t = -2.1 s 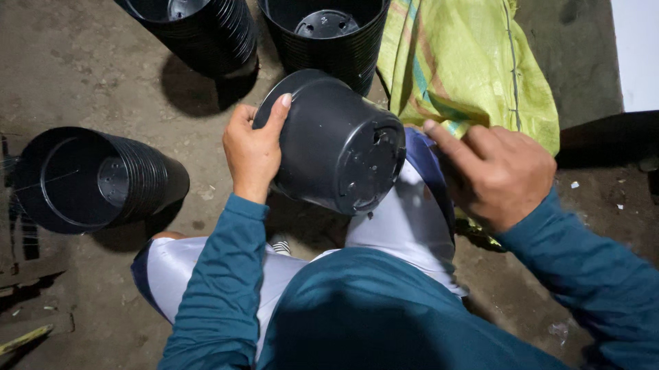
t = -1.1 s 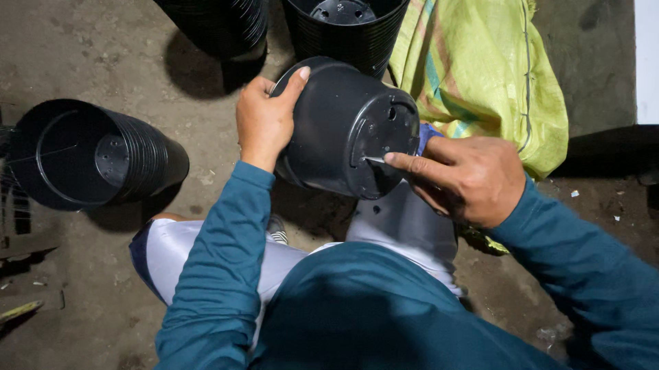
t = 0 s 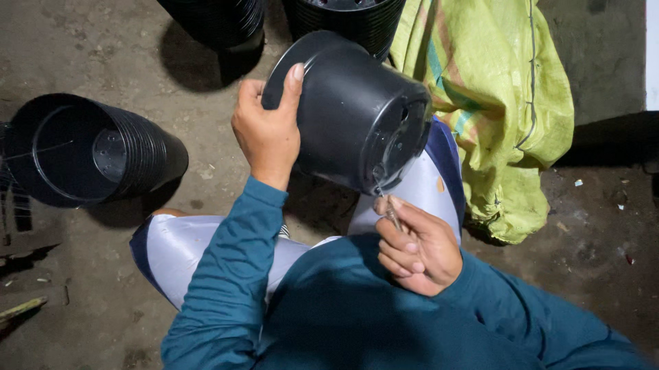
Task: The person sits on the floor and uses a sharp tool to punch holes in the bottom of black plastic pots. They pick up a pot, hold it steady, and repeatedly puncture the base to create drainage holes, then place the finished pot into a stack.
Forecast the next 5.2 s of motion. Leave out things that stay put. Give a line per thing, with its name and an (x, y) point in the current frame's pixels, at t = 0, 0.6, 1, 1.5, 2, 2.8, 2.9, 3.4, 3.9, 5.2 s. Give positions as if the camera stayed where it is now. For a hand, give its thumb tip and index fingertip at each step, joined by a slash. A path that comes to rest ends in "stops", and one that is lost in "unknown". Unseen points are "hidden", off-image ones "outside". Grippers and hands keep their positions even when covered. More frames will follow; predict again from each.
small knife: (390, 211) (406, 169) (413, 144) (414, 106) (418, 106) (444, 132) (447, 135) (474, 112) (402, 157) (419, 173)
black plastic pot: (348, 113) (349, 109) (340, 114) (339, 113) (341, 113) (341, 99) (344, 103) (342, 109) (337, 120) (337, 116)
left hand: (297, 71)/(275, 97) (297, 79)/(274, 103) (281, 77)/(271, 109) (281, 76)/(269, 107) (290, 74)/(271, 99) (283, 92)/(269, 107) (282, 91)/(270, 108) (275, 91)/(273, 116) (270, 93)/(273, 126) (272, 100)/(272, 126)
right hand: (401, 200)/(385, 212) (385, 174)/(386, 180) (425, 164)/(420, 141) (438, 123)/(423, 96) (444, 123)/(426, 94) (427, 140)/(420, 162) (423, 137)/(423, 140) (433, 140)/(435, 147) (436, 175)/(411, 152) (427, 179)/(423, 177)

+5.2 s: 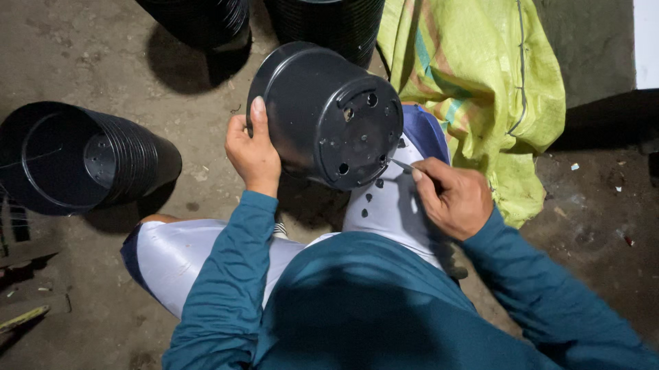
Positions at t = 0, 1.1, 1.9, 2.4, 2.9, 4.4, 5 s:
small knife: (408, 169) (405, 168) (410, 143) (404, 142) (406, 169) (415, 141) (455, 133)
black plastic pot: (324, 115) (324, 119) (327, 124) (322, 121) (328, 114) (327, 116) (210, 53)
left hand: (259, 103)/(261, 129) (257, 112)/(263, 135) (257, 113)/(266, 142) (258, 111)/(260, 133) (263, 125)/(264, 137) (263, 119)/(261, 133) (171, 129)/(169, 132)
right hand: (415, 173)/(412, 171) (389, 180)/(400, 166) (424, 156)/(420, 139) (421, 154)/(412, 140) (414, 163)/(400, 173) (400, 153)/(409, 147) (457, 142)/(439, 148)

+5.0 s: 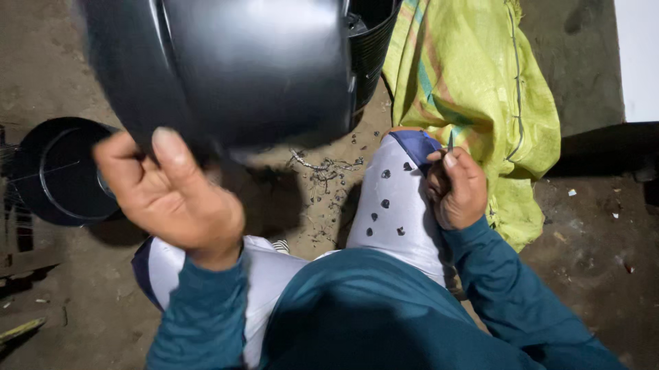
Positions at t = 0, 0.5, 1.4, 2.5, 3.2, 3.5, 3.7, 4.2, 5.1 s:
small knife: (450, 147) (446, 144) (439, 152) (442, 142) (407, 133) (390, 128) (386, 123) (388, 143) (399, 133)
black plastic pot: (221, 67) outside outside stops
black plastic pot: hidden outside outside outside (314, 131) (318, 133) (319, 133) (318, 129) (323, 124)
left hand: (181, 134)/(179, 137) (347, 19)/outside outside outside/(88, 12) (254, 98)/(253, 118) (268, 105)/(257, 125) (272, 103)/(258, 125) (276, 102)/(253, 122) (273, 122)/(259, 135)
right hand: (452, 156)/(435, 161) (444, 156)/(432, 160) (441, 155)/(432, 162) (438, 152)/(429, 158) (421, 151)/(414, 137) (408, 145)/(400, 123) (412, 142)/(398, 115) (401, 147)/(401, 146) (378, 148)/(384, 148)

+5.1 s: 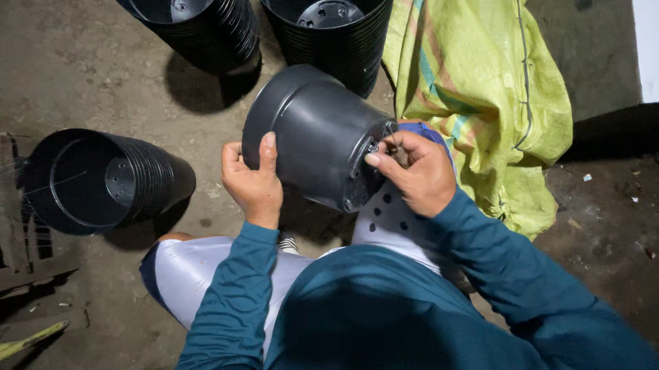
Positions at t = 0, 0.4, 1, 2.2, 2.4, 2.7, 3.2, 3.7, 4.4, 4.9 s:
small knife: (394, 144) (450, 128) (433, 151) (439, 139) (437, 139) (424, 137) (395, 138) (361, 140) (376, 153) (385, 161)
black plastic pot: (319, 138) (317, 141) outside (310, 0) stops
black plastic pot: (177, 8) (177, 8) (177, 8) outside (155, 37) (227, 90) (275, 116) (321, 162) stops
left hand: (269, 138)/(256, 152) (264, 137)/(251, 149) outside outside (3, 27)/(45, 48) (131, 96)/(156, 94) (188, 102)/(212, 111) (273, 120)/(270, 150) (283, 121)/(269, 150) (284, 118)/(272, 144)
right hand: (374, 160)/(380, 159) (433, 139)/(429, 161) (416, 160)/(418, 173) (423, 150)/(424, 162) (426, 148)/(419, 157) (426, 138)/(405, 154) (400, 144)/(390, 151) (394, 151)/(364, 128) (402, 160)/(383, 132) (387, 164)/(397, 179)

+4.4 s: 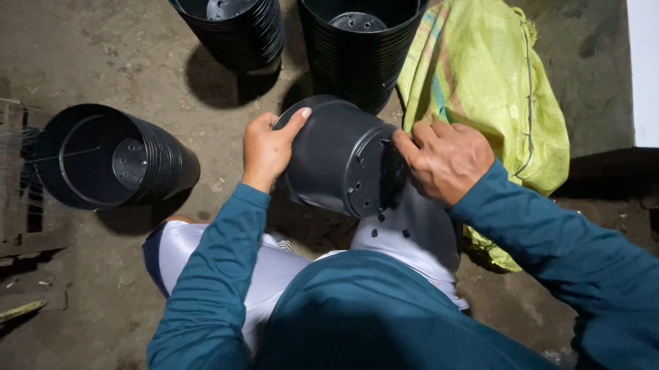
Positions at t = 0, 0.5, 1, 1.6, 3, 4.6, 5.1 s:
small knife: (392, 152) (398, 162) (412, 169) (421, 154) (395, 157) (448, 141) (453, 138)
black plastic pot: (339, 156) (341, 154) (342, 153) (343, 154) (341, 159) hidden outside
black plastic pot: (221, 7) (221, 7) (221, 7) (221, 7) (221, 7) (221, 7) outside
right hand: (417, 161)/(402, 132) (400, 164)/(408, 180) (391, 178)/(397, 164) (397, 155)/(396, 156) (435, 185)/(402, 153) (430, 139)/(431, 135) (435, 133)/(434, 132)

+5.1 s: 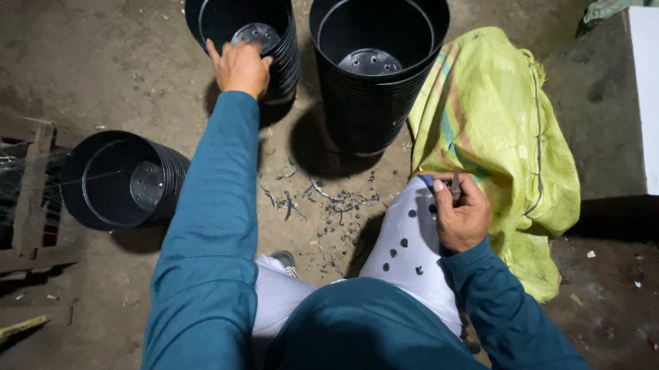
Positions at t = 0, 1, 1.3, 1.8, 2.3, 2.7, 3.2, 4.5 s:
small knife: (455, 188) (458, 183) (454, 185) (447, 190) (444, 190) (454, 193) (449, 188) (420, 187)
black plastic pot: (241, 23) (195, 24) (270, 123) (316, 160) (341, 110) (371, 48) stops
black plastic pot: hidden hidden (219, 65) (219, 65) (219, 65) (219, 65) (230, 24) (329, 193)
left hand: (269, 55)/(256, 45) outside/(129, 22) (181, 97)/(203, 106) (240, 131)/(253, 147) unknown
right hand: (437, 182)/(436, 180) (440, 180)/(441, 177) (438, 181)/(439, 176) (433, 189)/(433, 181) (431, 191)/(433, 184) (437, 187)/(438, 181) (432, 183)/(431, 178) (426, 192)/(421, 181)

